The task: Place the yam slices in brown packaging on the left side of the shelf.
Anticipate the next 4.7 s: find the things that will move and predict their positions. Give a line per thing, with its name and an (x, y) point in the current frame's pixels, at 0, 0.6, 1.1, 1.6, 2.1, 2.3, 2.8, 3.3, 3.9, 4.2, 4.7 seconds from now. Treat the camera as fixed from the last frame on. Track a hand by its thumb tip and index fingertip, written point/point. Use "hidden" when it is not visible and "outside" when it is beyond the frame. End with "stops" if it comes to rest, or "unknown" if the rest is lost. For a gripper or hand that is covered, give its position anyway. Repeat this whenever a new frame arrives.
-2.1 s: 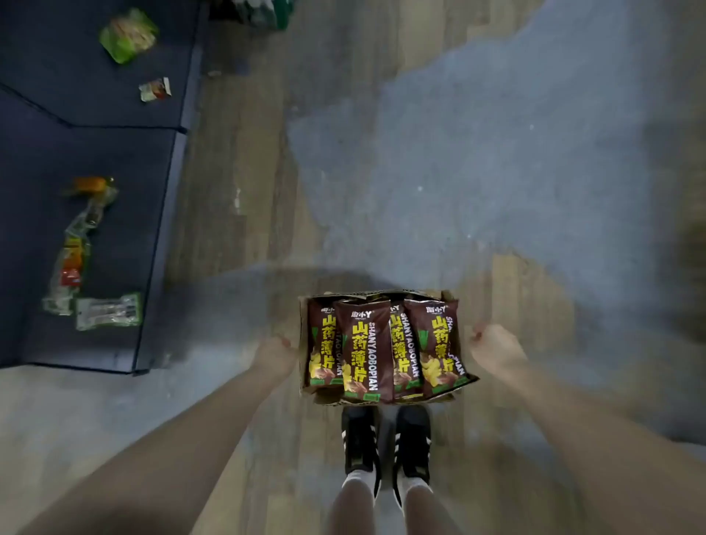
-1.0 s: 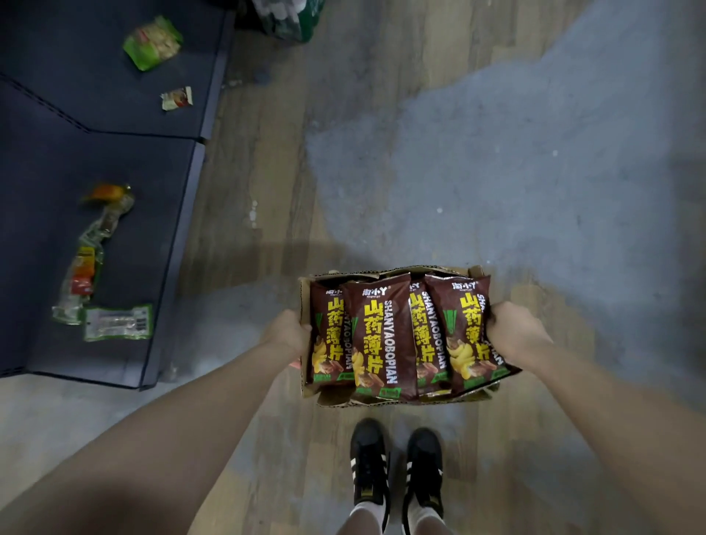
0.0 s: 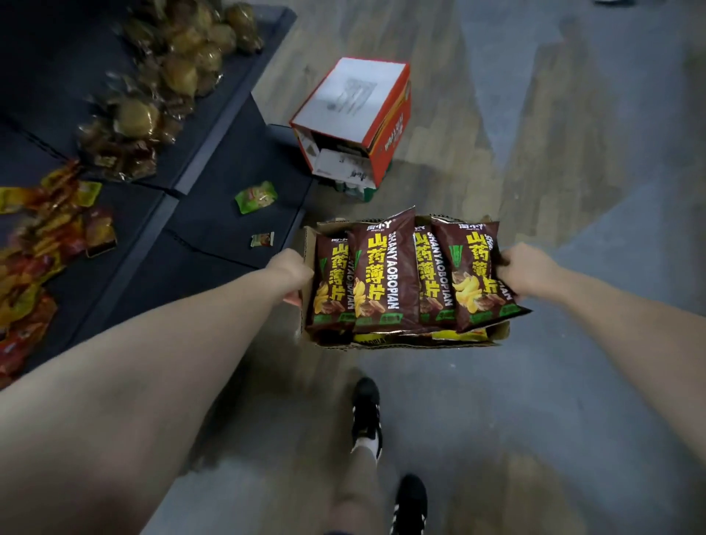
open cardboard box: (406, 285) (376, 117) outside outside outside outside outside outside outside stops
brown yam slices bag: (384, 274) (355, 120) (354, 5) outside outside outside outside outside outside outside outside
brown yam slices bag: (478, 274) (446, 109) outside outside outside outside outside outside outside outside outside
brown yam slices bag: (434, 278) (402, 109) outside outside outside outside outside outside outside outside outside
brown yam slices bag: (333, 281) (300, 112) outside outside outside outside outside outside outside outside outside
left hand: (309, 270)/(313, 277) (280, 127)/(277, 128) (277, 31)/(278, 25) outside/(263, 7) outside outside outside (295, 9)/outside (302, 14)/outside (298, 15)/(304, 5) (286, 16)/(288, 36)
right hand: (500, 268)/(502, 280) (469, 103)/(474, 118) outside outside outside outside outside outside outside outside outside

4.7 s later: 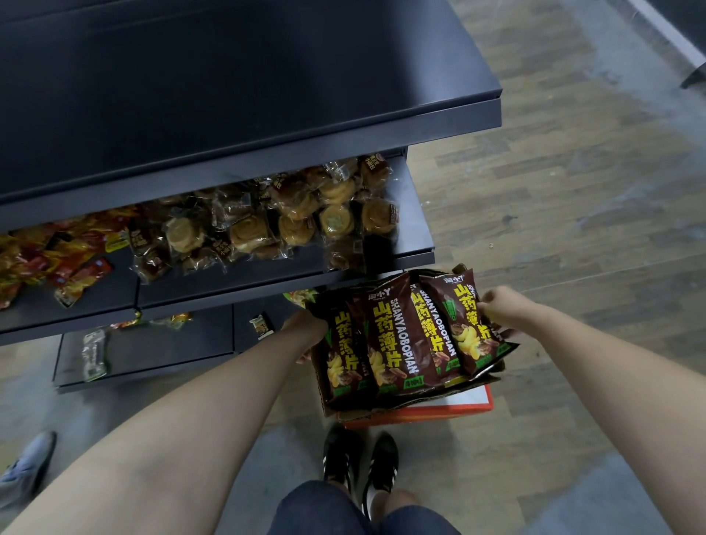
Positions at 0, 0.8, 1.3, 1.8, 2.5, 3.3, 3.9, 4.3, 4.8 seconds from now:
brown yam slices bag: (395, 340) (395, 337) (390, 327) (376, 300) (330, 220) (123, 76) (3, 30) (1, 5) outside
brown yam slices bag: (468, 322) (463, 319) (459, 303) (471, 282) (382, 216) (183, 58) outside (53, 10) (54, 13)
left hand: (316, 329)/(311, 334) (415, 307)/(350, 287) (417, 327)/(357, 294) (389, 312)/(343, 279) (334, 120)/(377, 142) (66, 21)/outside outside (17, 22)/outside (72, 22)/outside
right hand: (476, 304)/(482, 317) (448, 296)/(471, 285) (445, 316)/(476, 305) (464, 282)/(475, 272) (352, 127)/(344, 129) outside/(153, 16) outside outside/(46, 12) outside/(48, 21)

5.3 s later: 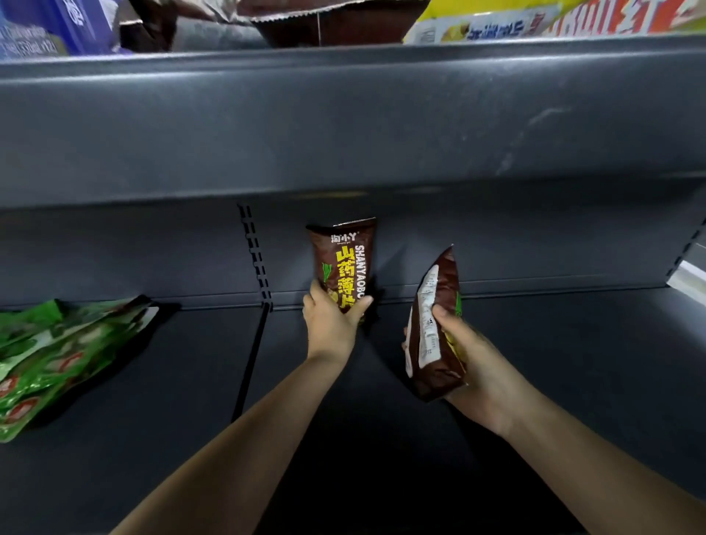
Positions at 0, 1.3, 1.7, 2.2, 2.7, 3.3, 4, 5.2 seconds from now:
brown yam slices bag: (345, 270) (342, 228) stops
brown yam slices bag: (435, 325) (348, 296) (348, 294) (349, 291) (339, 292) stops
left hand: (368, 297)/(318, 278) (330, 252)/(322, 257) (351, 314)/(331, 294) (330, 307)/(311, 294) (419, 358)/(419, 329) outside outside outside
right hand: (431, 309)/(410, 310) (321, 333)/(371, 280) (333, 346)/(361, 294) (350, 329)/(372, 298) (489, 343)/(474, 339) outside outside outside

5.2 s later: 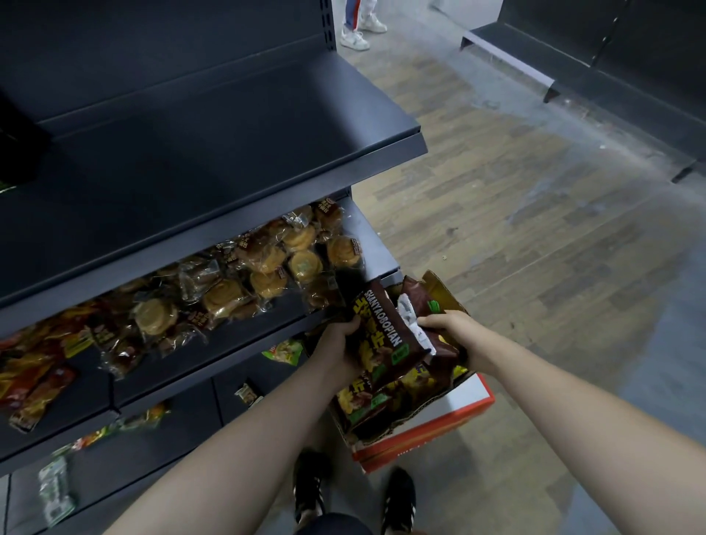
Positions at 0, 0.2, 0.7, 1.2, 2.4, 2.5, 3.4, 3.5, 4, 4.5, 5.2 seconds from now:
brown yam slices bag: (381, 333) (373, 325) (359, 307) (326, 285) outside outside outside outside outside outside outside
brown yam slices bag: (426, 325) (416, 327) (390, 318) (365, 294) outside outside outside outside outside outside outside
left hand: (366, 320)/(381, 319) (358, 305)/(372, 311) (364, 285)/(341, 277) (347, 307)/(297, 226) outside outside (17, 212)/outside (16, 203)/outside outside outside outside
right hand: (414, 323)/(412, 329) (402, 305)/(389, 325) (367, 305)/(356, 311) (340, 269)/(325, 282) outside outside outside outside outside outside outside

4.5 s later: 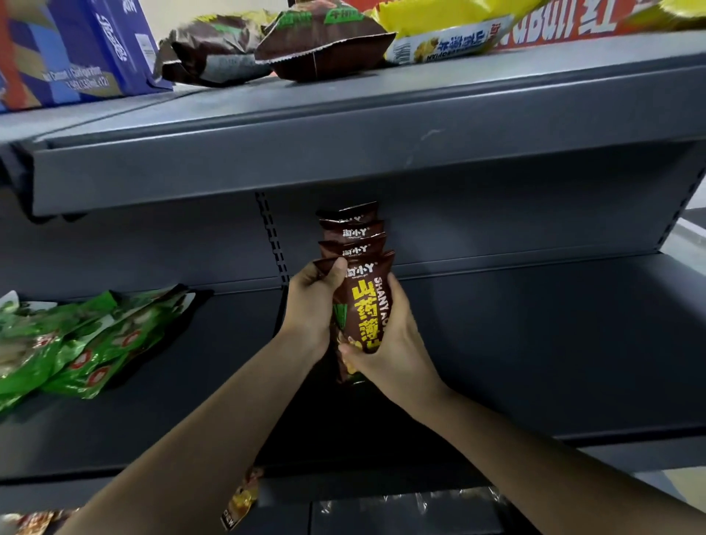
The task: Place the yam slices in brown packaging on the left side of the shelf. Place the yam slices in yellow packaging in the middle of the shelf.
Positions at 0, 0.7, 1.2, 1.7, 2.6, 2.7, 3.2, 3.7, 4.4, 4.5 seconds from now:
left hand: (345, 262)/(352, 264) (374, 306)/(357, 285) (378, 345)/(356, 290) (372, 355)/(353, 295) (551, 442)/(585, 440) (618, 486)/(656, 495) outside outside outside outside
right hand: (335, 348)/(383, 269) (341, 330)/(387, 280) (340, 361)/(383, 275) (359, 365)/(377, 291) (593, 419)/(572, 419) (662, 466)/(639, 467) outside outside outside outside

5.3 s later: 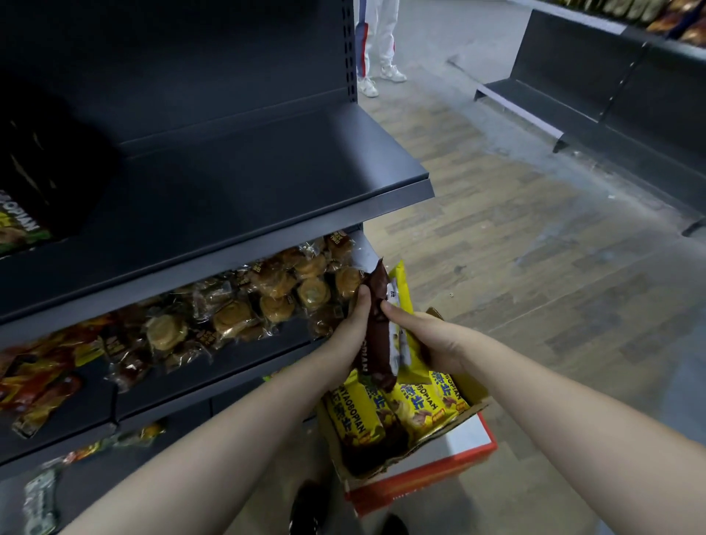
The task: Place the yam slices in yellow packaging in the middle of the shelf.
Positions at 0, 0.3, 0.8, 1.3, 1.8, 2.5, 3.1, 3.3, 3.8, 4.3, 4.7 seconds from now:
brown yam slices bag: (378, 328) (373, 310) (229, 215) outside outside outside outside outside outside stops
yellow yam slices bag: (406, 325) (407, 304) (280, 218) (95, 186) (39, 181) (39, 191) (48, 194) (54, 195) (59, 178) (63, 164) (72, 141)
left hand: (366, 284)/(374, 303) (391, 299)/(381, 282) (213, 189)/(236, 186) (40, 225)/(19, 164) (12, 235)/outside (54, 235)/outside (54, 252)/outside (46, 263)/outside outside (24, 98)/(36, 113) (3, 55)/(20, 51)
right hand: (378, 306)/(363, 325) (373, 284)/(357, 298) (245, 174)/(231, 201) outside/(88, 169) outside/(33, 163) outside/(46, 138) outside/(50, 139) outside/(58, 138) (25, 186)/(59, 158) (47, 204)/(82, 143) (89, 199)/(104, 175)

